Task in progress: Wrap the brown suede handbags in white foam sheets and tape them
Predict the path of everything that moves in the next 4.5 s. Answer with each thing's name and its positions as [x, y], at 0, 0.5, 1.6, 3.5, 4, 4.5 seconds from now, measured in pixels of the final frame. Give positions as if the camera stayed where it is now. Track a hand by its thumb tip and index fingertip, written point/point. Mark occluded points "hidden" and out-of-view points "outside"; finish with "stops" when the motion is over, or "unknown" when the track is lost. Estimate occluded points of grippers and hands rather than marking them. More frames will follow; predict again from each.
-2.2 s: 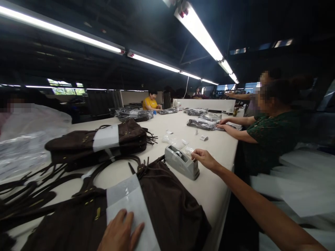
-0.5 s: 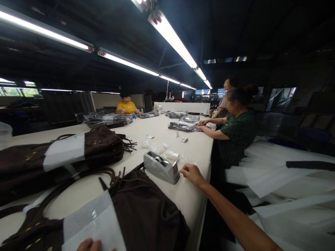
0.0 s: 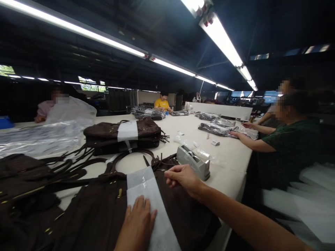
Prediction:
brown suede handbag: [139, 213] [130, 218] [132, 219] [153, 203] [152, 192] [145, 222]
white foam sheet: [149, 206] [149, 209] [151, 214] [160, 209] [157, 216] [155, 222]
strip of clear tape: [163, 171] hidden [138, 193] hidden hidden hidden
left hand: [151, 210]/[149, 199] [151, 211]/[149, 199] [150, 213]/[153, 208] unknown

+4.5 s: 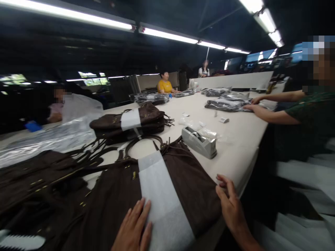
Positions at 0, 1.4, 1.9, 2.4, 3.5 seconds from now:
brown suede handbag: [152, 199] hidden hidden [148, 204] [145, 205]
white foam sheet: [161, 199] hidden hidden [116, 181] hidden
right hand: [217, 186]/[214, 178] [203, 180]/[198, 152] [198, 163]/[188, 154] [200, 163]/[194, 161] outside/[207, 244]

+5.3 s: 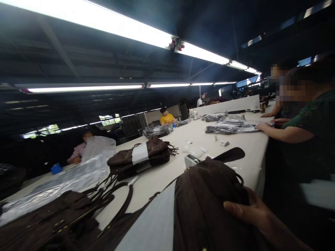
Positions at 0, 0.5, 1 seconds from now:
brown suede handbag: [175, 213] [106, 129] [138, 153]
right hand: [225, 199]/[219, 189] [153, 100]/[154, 101] [159, 140]/[160, 140]

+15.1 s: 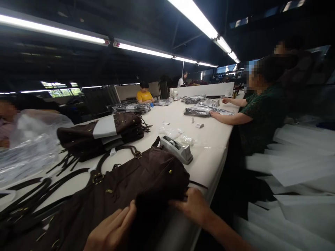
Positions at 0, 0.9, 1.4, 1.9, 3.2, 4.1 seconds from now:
brown suede handbag: [120, 199] [110, 208] [122, 223] [114, 220] [119, 214] [123, 207]
left hand: [128, 222]/[140, 201] outside/[90, 242] outside outside outside unknown
right hand: [169, 201]/[176, 201] [160, 177]/[152, 179] [171, 211]/[169, 196] [175, 190]/[161, 194] [187, 215]/[171, 193] [178, 199]/[161, 195]

